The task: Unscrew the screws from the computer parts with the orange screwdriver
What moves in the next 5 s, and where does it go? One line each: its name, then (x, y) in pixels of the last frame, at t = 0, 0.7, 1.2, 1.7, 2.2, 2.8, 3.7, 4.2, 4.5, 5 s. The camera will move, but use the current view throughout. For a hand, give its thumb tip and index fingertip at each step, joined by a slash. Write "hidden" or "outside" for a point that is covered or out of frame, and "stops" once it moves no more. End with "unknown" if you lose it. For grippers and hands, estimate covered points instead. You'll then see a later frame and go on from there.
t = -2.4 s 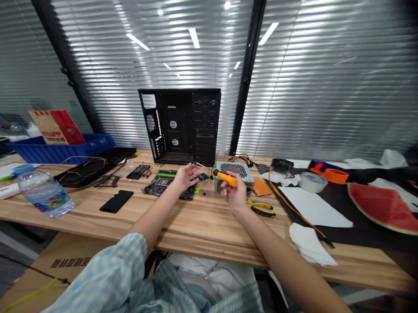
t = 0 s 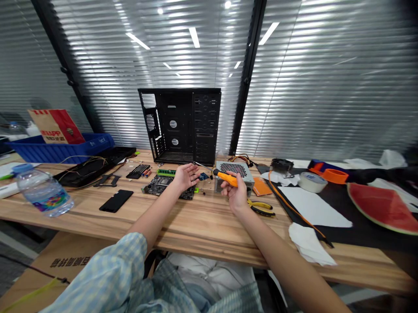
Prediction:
orange screwdriver: (223, 176) (223, 176) (223, 176) (223, 176) (224, 175) (228, 170) (225, 172) (225, 173) (228, 171) (230, 168)
small metal screw: hidden hidden hidden (195, 162) (196, 163) (204, 152) (200, 153) (197, 159) (202, 152) (205, 146)
right hand: (238, 173)/(227, 173) (238, 173)/(227, 173) (238, 173)/(227, 174) (238, 173)/(228, 173) (240, 173)/(229, 173) (242, 172)/(234, 170) (240, 173)/(231, 172) (239, 172)/(231, 171) (242, 171)/(234, 169) (244, 171)/(236, 168)

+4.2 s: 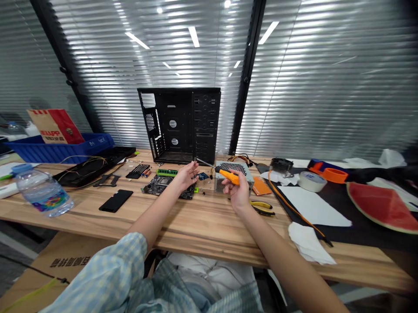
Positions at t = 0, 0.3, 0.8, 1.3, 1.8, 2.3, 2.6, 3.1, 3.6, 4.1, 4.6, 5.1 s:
small metal screw: (197, 159) (201, 152) (205, 146) (194, 160) (195, 160) (191, 157) (191, 150) (191, 157) (191, 157) (192, 152) (191, 154) (190, 157)

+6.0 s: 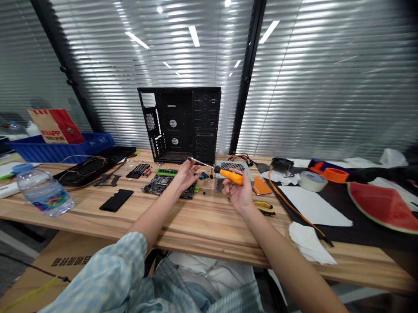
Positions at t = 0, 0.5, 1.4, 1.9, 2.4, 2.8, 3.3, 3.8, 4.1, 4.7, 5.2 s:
small metal screw: (189, 157) (190, 158) (189, 157) (190, 157) (191, 157) (192, 158) (195, 158) (197, 158) (198, 158) hidden hidden
left hand: (191, 159)/(191, 161) (190, 159)/(190, 161) (190, 158)/(191, 160) (190, 158)/(192, 159) (192, 159)/(192, 161) (194, 160)/(193, 161) (196, 162)/(194, 162) (197, 162)/(196, 161) (198, 161)/(199, 163) (203, 182)/(202, 186) (199, 182)/(200, 185)
right hand: (244, 169)/(230, 170) (244, 169)/(230, 170) (243, 168)/(230, 170) (245, 168)/(231, 170) (247, 169)/(232, 170) (249, 168)/(233, 170) (251, 168)/(235, 170) (251, 168)/(236, 169) (251, 168)/(236, 170) (250, 168)/(236, 171) (233, 169)/(229, 174)

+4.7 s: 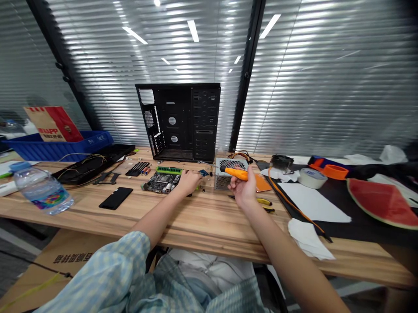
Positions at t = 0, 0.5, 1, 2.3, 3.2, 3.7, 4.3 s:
orange screwdriver: (230, 171) (225, 175) (221, 179) (228, 173) (229, 171) stops
small metal screw: hidden hidden hidden hidden hidden (208, 175) (199, 165)
left hand: (203, 180)/(202, 184) (198, 180)/(199, 183) (197, 180)/(197, 184) (202, 182)/(201, 183) (211, 186)/(211, 189) (208, 181)/(209, 181) (200, 165)/(197, 165)
right hand: (250, 165)/(236, 168) (233, 166)/(228, 171) (223, 171)/(222, 174) (244, 165)/(234, 170) (245, 164)/(235, 168) stops

